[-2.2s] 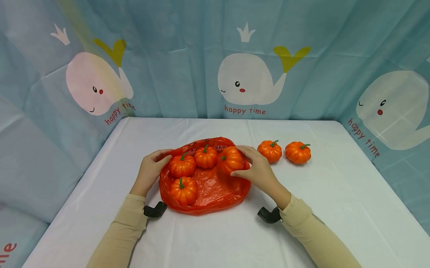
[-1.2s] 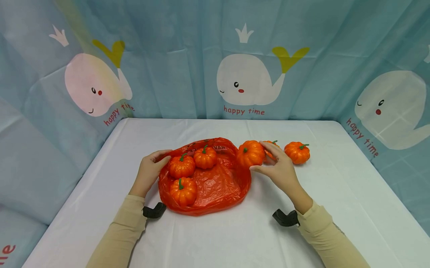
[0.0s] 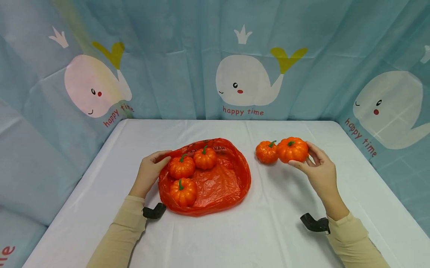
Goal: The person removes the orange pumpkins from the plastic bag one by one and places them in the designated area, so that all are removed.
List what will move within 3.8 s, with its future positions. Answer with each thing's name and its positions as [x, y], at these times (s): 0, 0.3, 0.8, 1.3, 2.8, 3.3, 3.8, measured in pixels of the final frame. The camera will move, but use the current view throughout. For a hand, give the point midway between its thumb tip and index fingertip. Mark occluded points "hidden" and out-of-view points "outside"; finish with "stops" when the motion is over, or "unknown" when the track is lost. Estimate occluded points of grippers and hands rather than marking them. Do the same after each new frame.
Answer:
small orange pumpkin: [292, 151] [303, 150] [315, 150] [322, 151] [327, 154] stops
right hand: [297, 151] [308, 150] [322, 151] [329, 150] [334, 153] [334, 155] [334, 159]

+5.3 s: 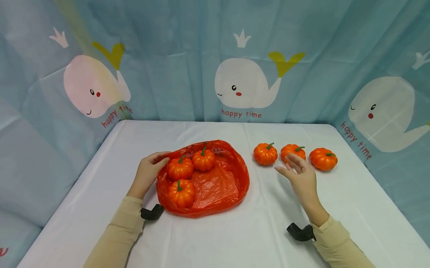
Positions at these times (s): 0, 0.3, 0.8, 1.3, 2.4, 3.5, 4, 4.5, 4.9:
small orange pumpkin: [204, 160] [204, 160] [204, 160] [204, 160] [204, 160] [204, 160] [208, 162] [210, 163] [215, 164]
right hand: [280, 160] [261, 158] [234, 156] [217, 156] [203, 156] [203, 157] [206, 159] [209, 161] [215, 164]

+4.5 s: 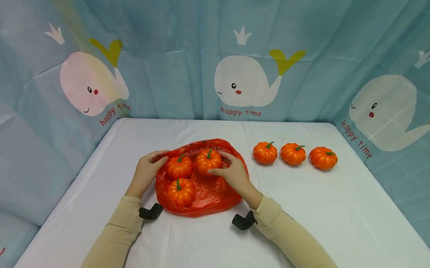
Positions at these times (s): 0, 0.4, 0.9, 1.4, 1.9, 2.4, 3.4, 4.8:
small orange pumpkin: [209, 162] [215, 164] [226, 164] [241, 166] [262, 169] [272, 175] [274, 183] [273, 183]
right hand: [208, 161] [215, 163] [227, 163] [243, 166] [266, 168] [276, 175] [276, 184] [280, 174]

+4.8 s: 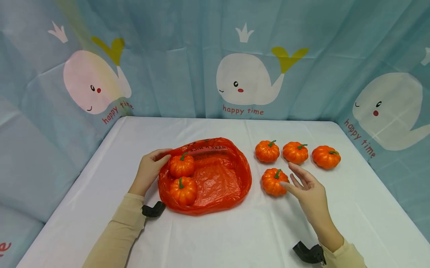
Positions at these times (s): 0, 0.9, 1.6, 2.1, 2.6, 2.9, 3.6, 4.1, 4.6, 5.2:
small orange pumpkin: [183, 191] [183, 191] [183, 191] [183, 191] [183, 191] [183, 191] [184, 191] [183, 191] [185, 188] [203, 183]
right hand: [282, 173] [240, 170] [214, 168] [197, 170] [185, 183] [183, 185] [182, 189] [183, 189] [186, 186] [205, 181]

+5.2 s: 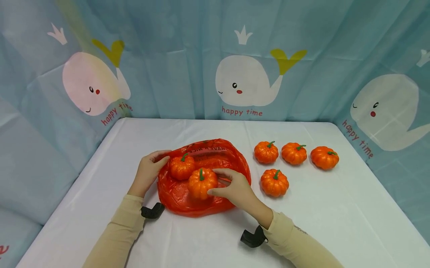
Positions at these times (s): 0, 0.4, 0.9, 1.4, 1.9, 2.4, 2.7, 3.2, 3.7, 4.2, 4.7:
small orange pumpkin: [202, 184] [217, 182] [242, 181] [273, 177] [300, 173] [309, 176] [309, 180] stops
right hand: [205, 182] [220, 180] [247, 181] [281, 178] [311, 175] [317, 177] [317, 180] [314, 182] [315, 182] [309, 174] [231, 180]

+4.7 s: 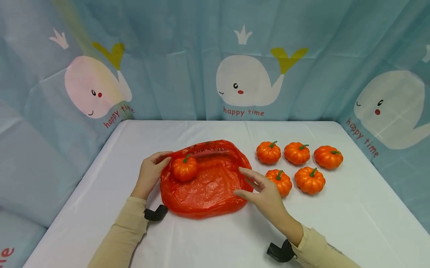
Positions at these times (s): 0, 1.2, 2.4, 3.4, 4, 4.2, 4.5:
small orange pumpkin: [184, 169] [184, 169] [186, 169] [221, 162] [255, 161] [268, 159] [293, 161]
right hand: [233, 181] [185, 165] [183, 166] [218, 160] [255, 159] [270, 158] [298, 160]

